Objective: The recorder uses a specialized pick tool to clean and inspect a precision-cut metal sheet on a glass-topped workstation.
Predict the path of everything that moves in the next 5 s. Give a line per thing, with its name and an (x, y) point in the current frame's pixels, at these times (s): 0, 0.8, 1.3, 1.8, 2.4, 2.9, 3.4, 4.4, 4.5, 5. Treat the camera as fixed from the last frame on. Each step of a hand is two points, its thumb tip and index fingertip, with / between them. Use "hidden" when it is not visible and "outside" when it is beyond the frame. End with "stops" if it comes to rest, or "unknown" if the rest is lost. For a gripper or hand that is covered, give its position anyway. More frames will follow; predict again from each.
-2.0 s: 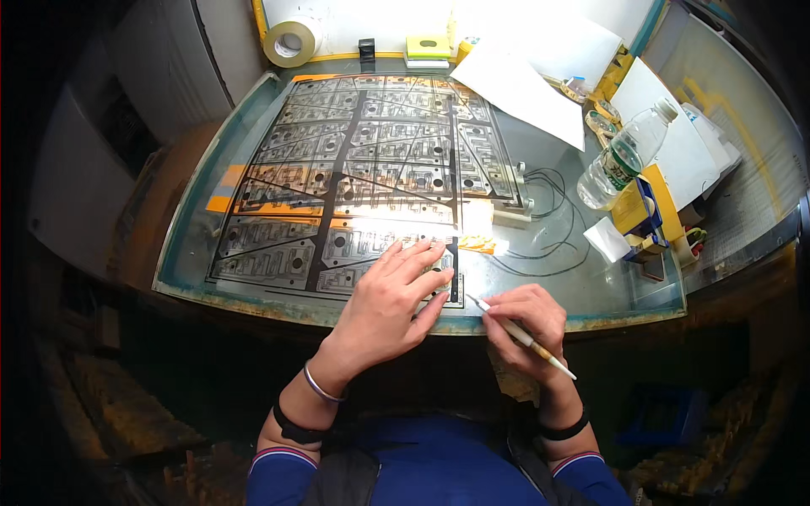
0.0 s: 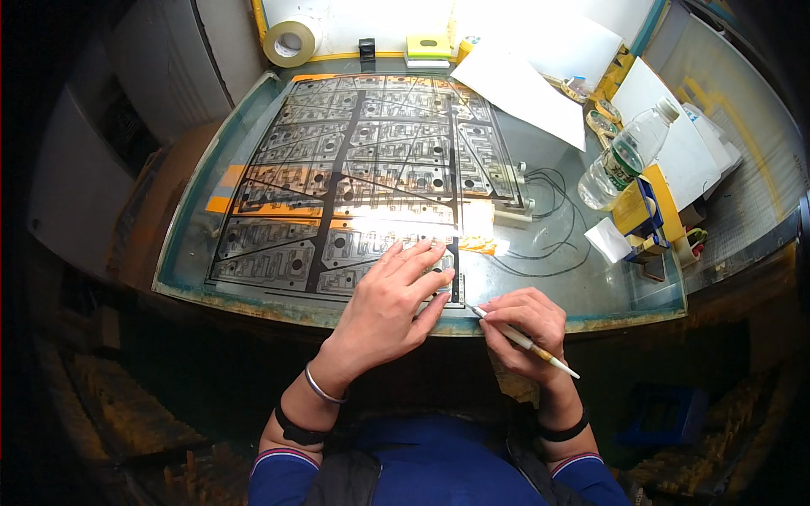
white pen-shaped pick tool: (526, 343) (522, 348) (525, 348) (522, 344) (523, 340) (523, 346) (521, 344) (545, 314) (530, 297) (501, 304)
right hand: (484, 319)/(490, 317) (485, 328)/(489, 323) (486, 327)/(490, 325) (485, 322)/(488, 319) (485, 315)/(491, 312) (484, 324)/(488, 322) (482, 322)/(485, 316) (514, 289)/(512, 277) (500, 282)/(495, 268) (478, 300)/(471, 287)

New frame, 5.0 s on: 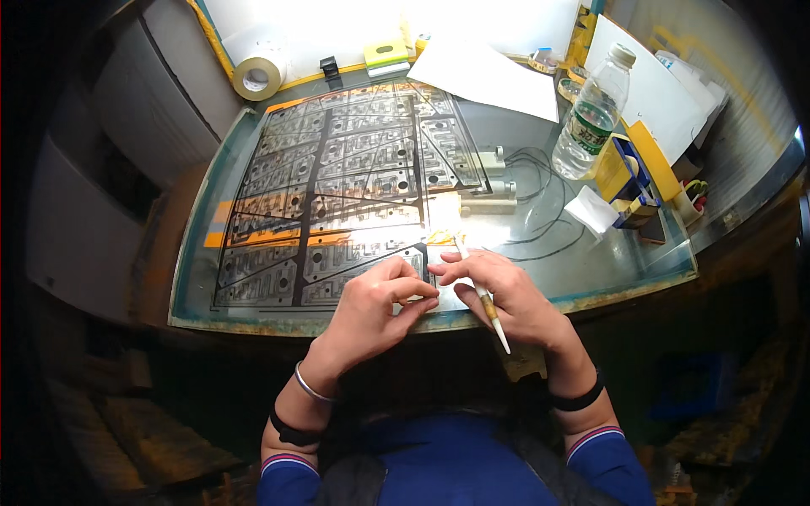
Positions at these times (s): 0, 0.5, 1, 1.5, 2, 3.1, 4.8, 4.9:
white pen-shaped pick tool: (482, 293) (473, 292) (473, 292) (494, 290) (499, 293) (570, 284) (498, 312) (494, 308)
left hand: (430, 308)/(435, 291) (429, 296)/(427, 288) (424, 281)/(425, 275) (434, 289)/(425, 284) (440, 295)/(423, 300) (435, 293)/(426, 296) (414, 332)/(414, 308) (414, 329)/(413, 308)
right hand: (459, 293)/(448, 281) (444, 316)/(444, 282) (442, 314)/(446, 282) (450, 306)/(453, 278) (451, 304)/(454, 286) (524, 274)/(537, 268) (463, 320)/(460, 308) (459, 318)/(454, 305)

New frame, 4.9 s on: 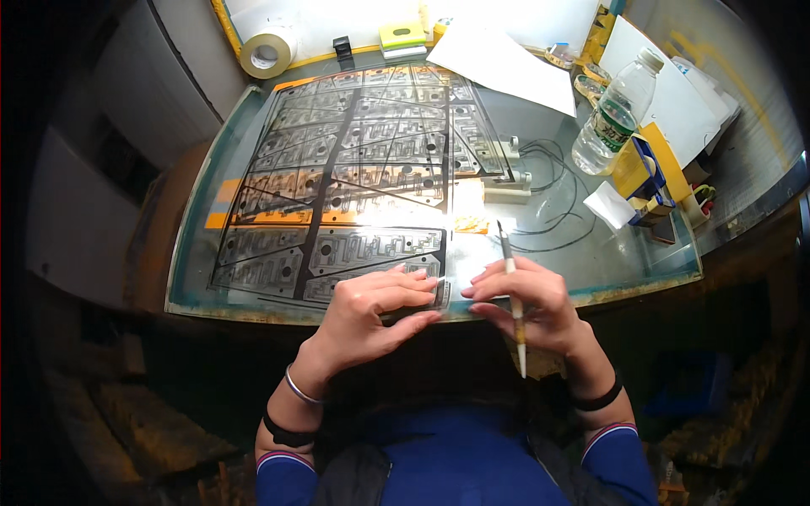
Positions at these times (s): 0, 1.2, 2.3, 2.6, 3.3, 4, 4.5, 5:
left hand: (431, 319)/(431, 298) (445, 313)/(441, 304) (447, 314)/(441, 304) (446, 317)/(442, 306) (449, 323)/(445, 312) stops

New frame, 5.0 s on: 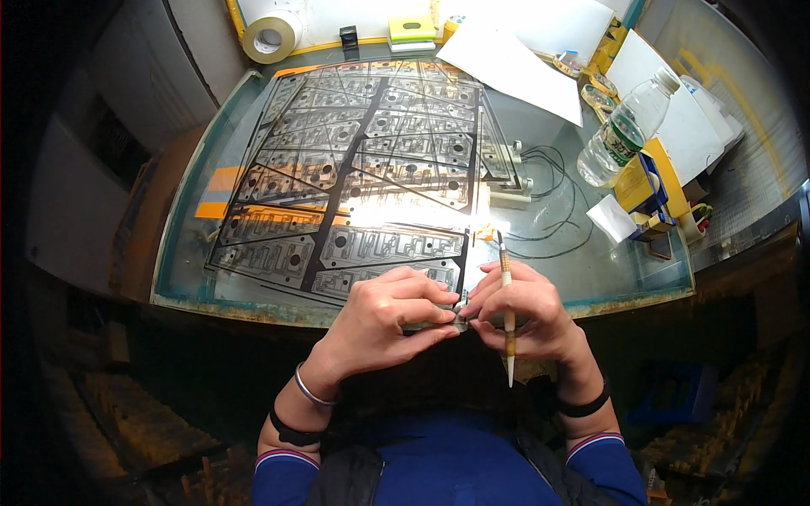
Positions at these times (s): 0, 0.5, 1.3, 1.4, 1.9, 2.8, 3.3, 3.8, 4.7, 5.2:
white pen-shaped pick tool: (509, 307) (508, 308) (512, 304) (523, 302) (537, 287) (661, 333) (659, 323) (671, 343) (587, 267) (581, 291)
left hand: (449, 332)/(443, 319) (448, 330)/(443, 318) (452, 333)/(442, 320) (452, 337)/(443, 320) (460, 332)/(453, 302) (444, 321)/(442, 294) (445, 298)/(450, 280) (442, 291)/(447, 276) (449, 307)/(453, 289) (457, 315)/(459, 301)
right hand: (477, 325)/(477, 317) (474, 325)/(482, 321) (471, 313)/(495, 313) (477, 301)/(497, 299) (493, 279)/(511, 273) (666, 308)/(669, 320) (657, 310)/(666, 315) (673, 319)/(675, 322) (595, 250)/(562, 224) (534, 272)/(529, 273)

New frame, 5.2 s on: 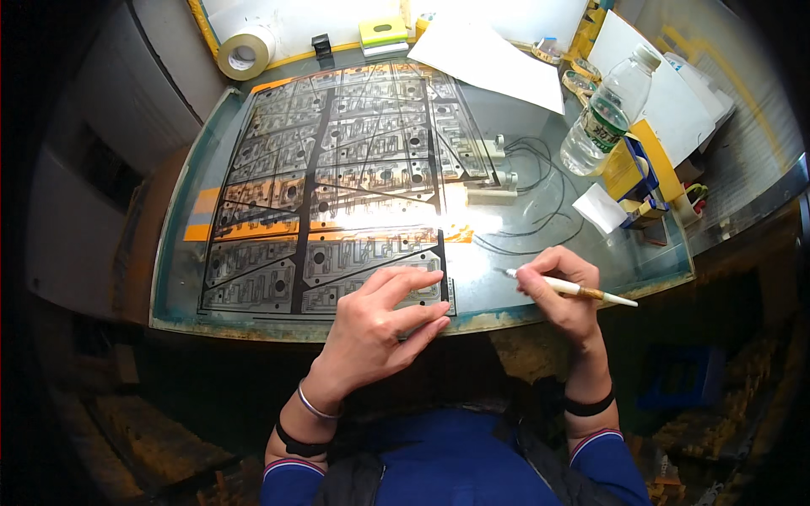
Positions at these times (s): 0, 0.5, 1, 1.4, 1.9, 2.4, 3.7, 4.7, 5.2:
white pen-shaped pick tool: (568, 288) (533, 293) (526, 290) stops
left hand: (440, 321)/(441, 308) (426, 308)/(428, 298) stops
right hand: (517, 272)/(513, 273) (475, 297)/(467, 296) (468, 288)/(472, 284) stops

